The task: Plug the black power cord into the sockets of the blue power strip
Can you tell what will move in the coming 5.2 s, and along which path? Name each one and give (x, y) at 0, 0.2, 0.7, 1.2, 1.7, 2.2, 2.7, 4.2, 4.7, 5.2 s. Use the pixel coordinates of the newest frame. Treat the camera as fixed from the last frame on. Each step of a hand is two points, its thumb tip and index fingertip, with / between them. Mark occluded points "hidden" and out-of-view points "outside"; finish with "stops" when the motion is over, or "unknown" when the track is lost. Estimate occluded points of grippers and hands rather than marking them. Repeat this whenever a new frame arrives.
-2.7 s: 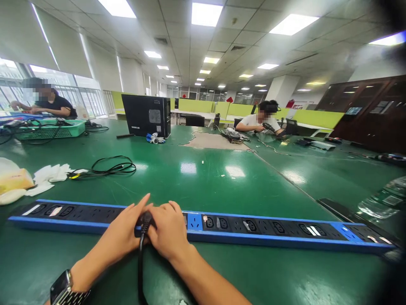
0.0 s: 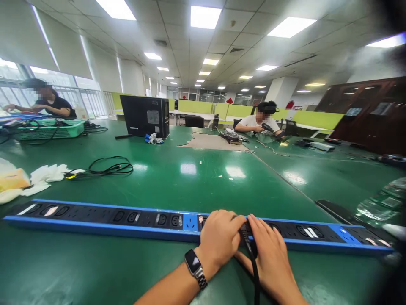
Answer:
black power cord with plug: (245, 231) (180, 208) (141, 221) (143, 222) (195, 223) (196, 218) (196, 226) (177, 211) (249, 229) (241, 230)
left hand: (239, 230)/(247, 221) (185, 208)/(187, 194) (147, 221)/(155, 208) (141, 234)/(149, 200) (146, 233)/(152, 200) (171, 235)/(178, 207) (171, 236)/(177, 206) (142, 234)/(143, 196) (148, 227)/(146, 195) (207, 244)/(214, 219)
right hand: (235, 246)/(247, 217) (235, 247)/(246, 218) (172, 238)/(175, 213) (143, 231)/(139, 210) (198, 225)/(192, 214) (198, 221)/(194, 212) (194, 226)/(190, 216) (169, 213)/(174, 201) (239, 228)/(240, 217) (231, 236)/(239, 216)

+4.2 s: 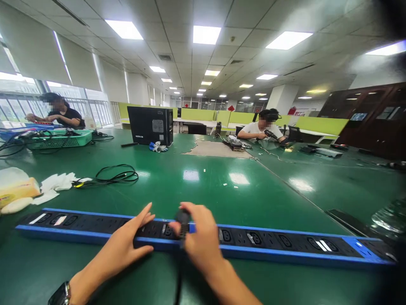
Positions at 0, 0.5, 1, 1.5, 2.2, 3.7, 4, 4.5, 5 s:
black power cord with plug: (183, 221) (257, 241) (248, 242) (192, 217) (198, 236) (187, 231) (189, 232) (196, 240) (261, 239)
left hand: (147, 245)/(149, 205) (154, 238)/(152, 205) (214, 258)/(221, 230) (191, 223)/(197, 209) (181, 247)/(186, 215) (190, 234)/(191, 220) (196, 234)/(199, 222) (185, 247)/(187, 217) (187, 247)/(185, 219)
right hand: (176, 223)/(180, 211) (247, 240)/(247, 229) (239, 249)/(246, 227) (236, 255)/(248, 229) (203, 242)/(201, 222) (244, 231)/(242, 225) (243, 232)/(240, 228) (195, 239)/(191, 226) (249, 230)/(247, 222)

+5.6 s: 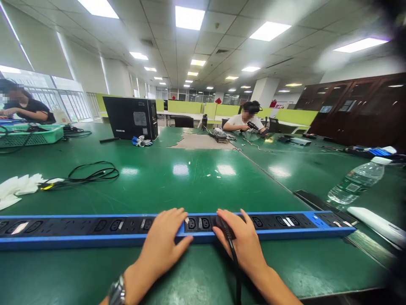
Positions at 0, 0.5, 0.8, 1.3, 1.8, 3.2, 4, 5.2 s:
black power cord with plug: (224, 227) (198, 214) (122, 228) (125, 232) (120, 232) (180, 228) (223, 225) (281, 227)
left hand: (188, 238)/(188, 216) (198, 209)/(198, 199) (133, 223)/(134, 212) (127, 236)/(134, 202) (121, 236)/(132, 200) (171, 234)/(183, 220) (217, 229)/(221, 215) (247, 237)/(246, 216)
right hand: (218, 230)/(219, 215) (219, 238)/(225, 215) (212, 234)/(217, 213) (122, 240)/(125, 224) (123, 235)/(121, 221) (215, 224)/(217, 207) (225, 234)/(220, 215) (268, 228)/(276, 209)

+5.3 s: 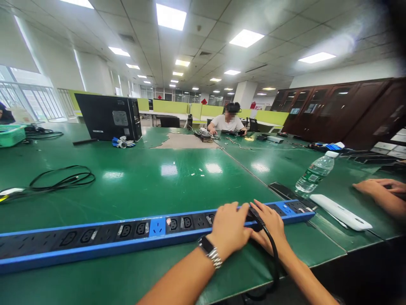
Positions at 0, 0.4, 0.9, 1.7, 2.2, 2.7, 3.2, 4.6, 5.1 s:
black power cord with plug: (256, 215) (197, 187) (205, 219) (203, 220) (204, 223) (225, 222) (260, 213) (205, 225) (153, 227)
left hand: (249, 229)/(247, 209) (207, 189)/(205, 177) (204, 220)/(205, 210) (203, 219)/(204, 216) (203, 232)/(202, 209) (192, 240)/(185, 215) (192, 240)/(185, 216) (120, 241)/(118, 214) (122, 240)/(118, 221)
right hand: (245, 223)/(249, 204) (241, 227)/(249, 204) (240, 227)/(249, 205) (240, 228)/(250, 205) (239, 229)/(248, 206) (218, 207)/(212, 204) (250, 206)/(245, 205) (196, 214)/(195, 212) (150, 214)/(149, 217)

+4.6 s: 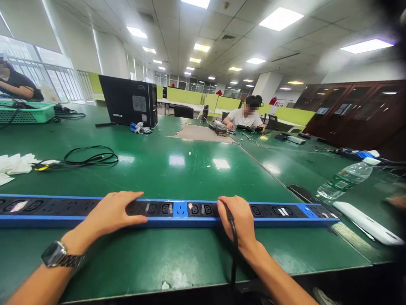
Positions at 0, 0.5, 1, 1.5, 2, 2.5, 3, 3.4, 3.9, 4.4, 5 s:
black power cord with plug: (228, 213) (176, 208) (187, 199) (182, 214) (228, 205) (234, 209) (234, 200) (231, 202) (225, 215) (290, 185) (270, 209)
left hand: (146, 216)/(142, 192) (148, 215)/(142, 198) (148, 215)/(142, 198) (148, 216)/(141, 198) stops
right hand: (220, 202)/(217, 200) (175, 196)/(173, 198) (178, 190)/(176, 200) (174, 208)/(176, 204) (222, 197)/(220, 196) (223, 202)/(220, 202) (222, 194)/(218, 201) (220, 196)/(217, 201) (216, 208)/(214, 207) (272, 182)/(264, 180) (267, 210)/(261, 205)

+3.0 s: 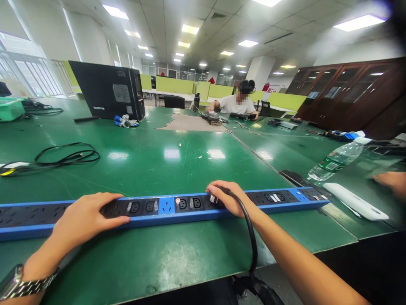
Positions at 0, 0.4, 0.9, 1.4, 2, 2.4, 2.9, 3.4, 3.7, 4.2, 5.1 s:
black power cord with plug: (222, 193) (219, 196) (214, 210) (280, 173) (261, 198) (229, 199) (220, 194) (213, 207) (210, 206) (210, 206) (214, 205)
right hand: (210, 187)/(208, 194) (209, 189)/(207, 194) (205, 202)/(203, 200) (261, 171)/(254, 169) (258, 199)/(253, 195) (221, 189)/(218, 191) (211, 189)/(207, 192) (204, 202)/(200, 197) (223, 192)/(212, 180) (197, 171)/(211, 188) (205, 201)/(207, 197)

